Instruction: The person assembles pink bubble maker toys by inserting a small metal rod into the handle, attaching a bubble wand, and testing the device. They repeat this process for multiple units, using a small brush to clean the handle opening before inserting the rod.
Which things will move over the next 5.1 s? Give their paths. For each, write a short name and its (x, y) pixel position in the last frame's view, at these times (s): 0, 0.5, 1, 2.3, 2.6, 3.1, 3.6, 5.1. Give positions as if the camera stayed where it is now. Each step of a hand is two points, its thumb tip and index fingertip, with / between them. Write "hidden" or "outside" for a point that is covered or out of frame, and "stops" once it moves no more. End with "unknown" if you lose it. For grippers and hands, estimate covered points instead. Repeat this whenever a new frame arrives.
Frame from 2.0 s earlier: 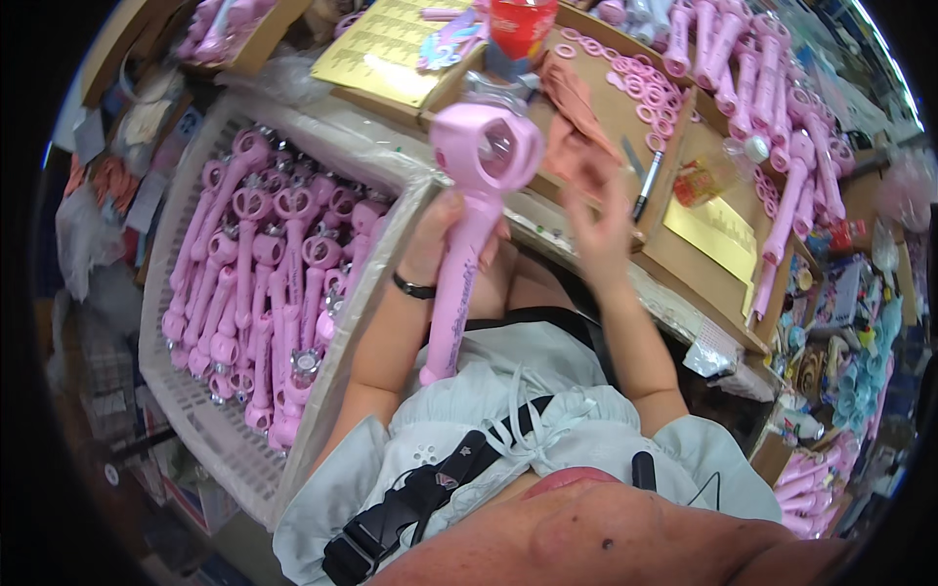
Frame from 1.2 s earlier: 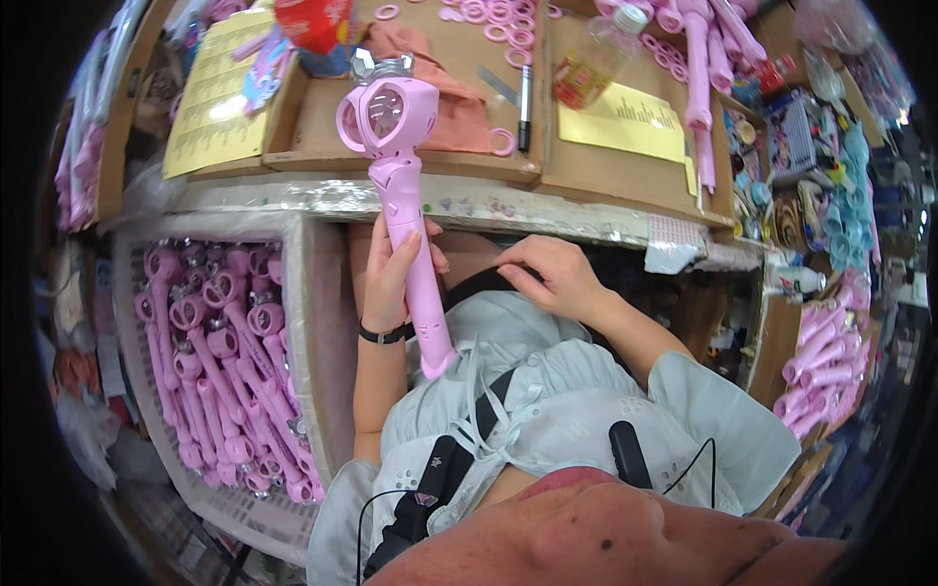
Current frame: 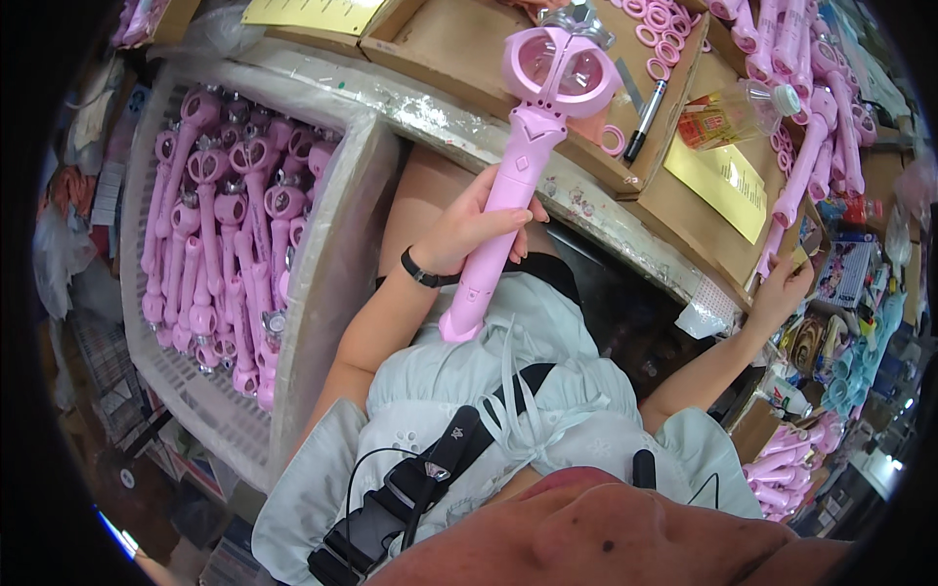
pink bubble wand with light-up head: (520, 168) (485, 169) (517, 174) stops
metal blade with yellow taped handle: (802, 253) (563, 182) (553, 157) (557, 158) (559, 159) (546, 171) (548, 166) (551, 163)
left hand: (523, 215)/(531, 178) (478, 165)/(529, 145) (526, 185)/(528, 159) (532, 189)/(529, 154) (532, 191)/(528, 156) (532, 193)/(528, 157) (532, 193)/(526, 156) (520, 186)/(523, 155)
right hand: (790, 252)/(792, 249) (562, 193)/(565, 179) (556, 172)/(562, 163) (562, 174)/(567, 168) (558, 174)/(564, 170) (551, 176)/(558, 173) stops

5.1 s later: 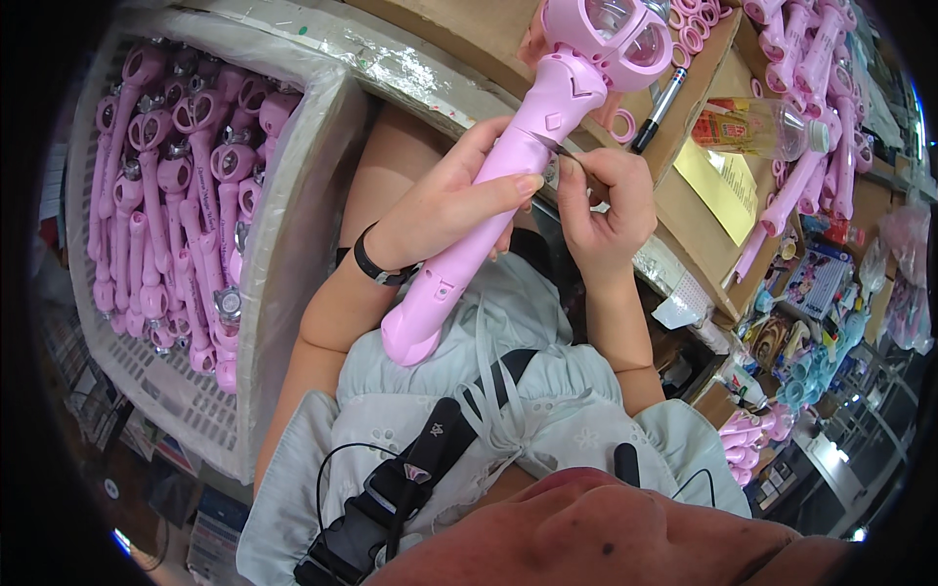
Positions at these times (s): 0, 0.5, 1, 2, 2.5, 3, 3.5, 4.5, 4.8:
pink bubble wand with light-up head: (520, 157) (521, 171) (501, 156) (502, 166) (505, 161) (504, 159) (516, 161) (514, 153) (521, 137)
metal blade with yellow taped handle: (566, 152) (623, 158) (566, 138) (538, 154) (514, 194) (521, 186) (531, 198) (577, 136) (625, 112)
left hand: (533, 181)/(528, 133) (502, 124)/(538, 156) (472, 115)/(531, 157) (468, 114)/(534, 166) (473, 120)/(532, 174) (477, 122)/(532, 173) (481, 125)/(528, 175) (477, 121)/(530, 176) (469, 156)/(524, 189)
right hand: (561, 165)/(577, 162) (660, 141)/(640, 127) (561, 156)/(576, 146) (563, 149)/(572, 139) (546, 184)/(552, 171) (538, 192)/(542, 178) (546, 206)/(552, 194) (571, 159)/(579, 148) (614, 129)/(624, 124)

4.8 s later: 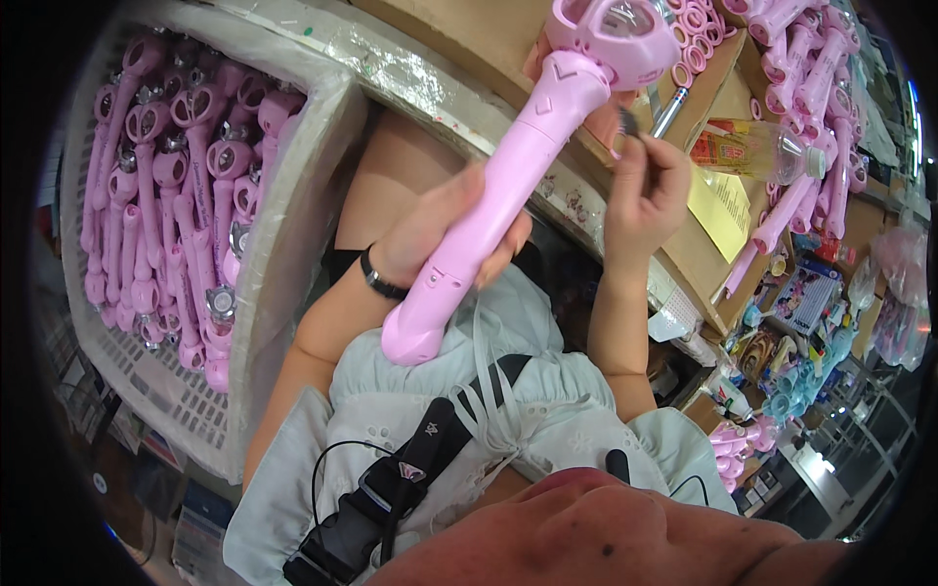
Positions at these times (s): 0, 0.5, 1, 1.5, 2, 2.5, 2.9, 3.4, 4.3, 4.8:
pink bubble wand with light-up head: (525, 154) (530, 112) (526, 121) (521, 115) (508, 121) (488, 123) (498, 107) (493, 102) (533, 110) (516, 103)
metal blade with yellow taped handle: (627, 132) (689, 149) (678, 133) (716, 172) (684, 256) stops
small metal rod tool: hidden hidden hidden hidden hidden hidden hidden (723, 244) (541, 270) (500, 265)
left hand: (473, 171)/(525, 205) (500, 255)/(512, 193) (493, 266)/(526, 191) (463, 263)/(519, 194) (433, 252)/(505, 207) (400, 248)/(484, 204) (428, 234)/(487, 181) (403, 214)/(477, 178) (453, 160)/(528, 179) (434, 149)/(518, 176)
right hand: (615, 148)/(625, 143) (695, 153)/(699, 136) (680, 140)/(685, 124) (710, 183)/(714, 168) (672, 220)/(693, 196) (659, 169)/(680, 154) (722, 265)/(721, 263) (720, 245)/(712, 251) (544, 286)/(525, 268) (512, 290)/(484, 298)

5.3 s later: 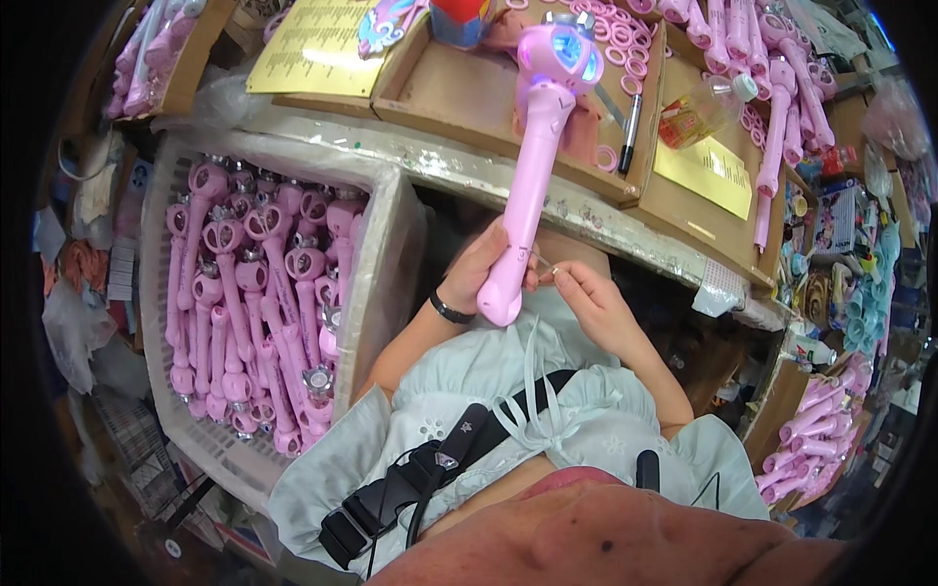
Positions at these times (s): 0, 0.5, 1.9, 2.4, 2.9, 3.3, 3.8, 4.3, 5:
pink bubble wand with light-up head: (535, 161) (538, 162) (548, 173) (547, 171) (548, 179) (550, 177) (553, 183) (554, 176) (549, 165)
small metal rod tool: (548, 271) (550, 281) (549, 270) (555, 270) (558, 269) (556, 288) (562, 285) (565, 280) (578, 230)
left hand: (498, 225)/(528, 228) (506, 225)/(536, 220) (516, 235)/(526, 213) (520, 236)/(532, 220) (533, 238)/(537, 227) (542, 243)/(544, 231) (547, 247)/(552, 235) (558, 245)/(560, 228) (518, 233)/(548, 238)
right hand: (556, 279)/(546, 281) (560, 275)/(542, 291) (565, 275)/(569, 270) (568, 282)/(575, 273) (573, 280)/(579, 270) (568, 302)/(567, 296) (573, 300)/(566, 304) (565, 287)/(551, 301) (549, 249)/(570, 249)

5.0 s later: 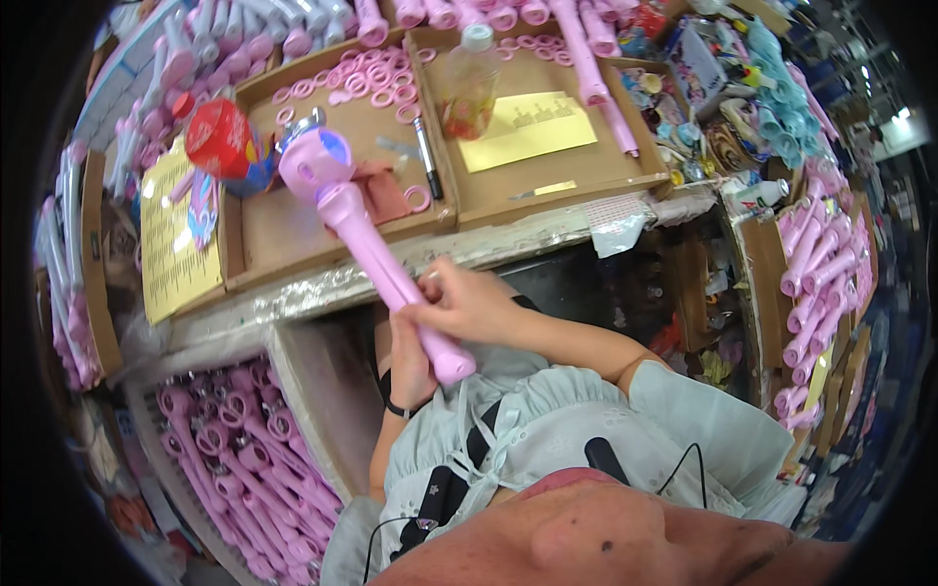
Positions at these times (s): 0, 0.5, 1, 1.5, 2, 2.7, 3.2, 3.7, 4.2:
pink bubble wand with light-up head: (366, 246) (359, 248) (338, 232) (319, 221) stops
pink bubble wand with open wings: hidden hidden hidden hidden (839, 268) (838, 264) (884, 236) (338, 222) (318, 303)
small metal rod tool: (431, 277) hidden hidden hidden hidden hidden hidden (499, 321) (467, 327)
pink battery cover: (399, 281) (627, 121) (611, 116) (618, 127) stops
left hand: (389, 312)/(423, 295) (347, 312)/(386, 281) (305, 286)/(355, 261) (291, 224)/(294, 211) (322, 169)/(323, 165) (308, 167)/(314, 161) (319, 166)/(314, 113) (339, 286)/(347, 197) (284, 307)/(355, 278)
right hand: (413, 313)/(440, 295) (600, 156)/(624, 161) (610, 137)/(629, 128) (624, 186)/(634, 186) (807, 256)/(806, 269) (812, 260)/(817, 281) (837, 246)/(825, 260) (465, 326)/(492, 310) (469, 333)/(460, 338)

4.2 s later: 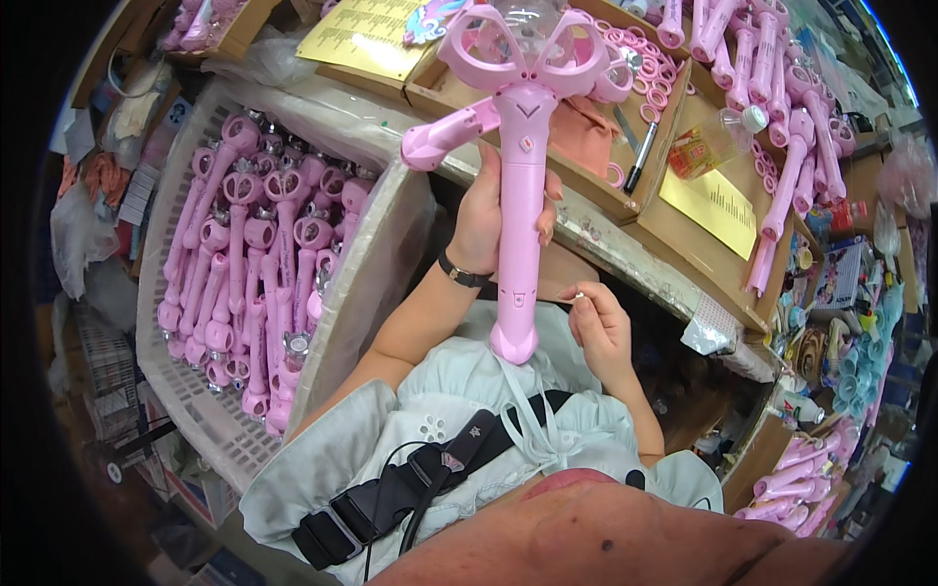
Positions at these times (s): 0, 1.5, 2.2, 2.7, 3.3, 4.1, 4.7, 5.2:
pink bubble wand with open wings: (523, 168) (537, 179) (533, 182) (528, 183) (509, 178) (498, 177) stops
small metal rod tool: (576, 297) (559, 299) (555, 305) (558, 308) (549, 308) (556, 303) stops
left hand: (469, 144)/(548, 182) (532, 171)/(539, 154) (545, 197)/(539, 169) (542, 199)/(531, 168) (515, 179)/(517, 167) (497, 181)/(510, 162) (480, 179)/(504, 161) (476, 186)/(506, 163)
right hand: (575, 302)/(561, 300) (560, 311)/(570, 295) (563, 322)/(570, 308) (559, 319)/(570, 301) (556, 321)/(566, 318) (558, 316)/(571, 323) (562, 318)/(567, 315) (561, 316)/(567, 315)

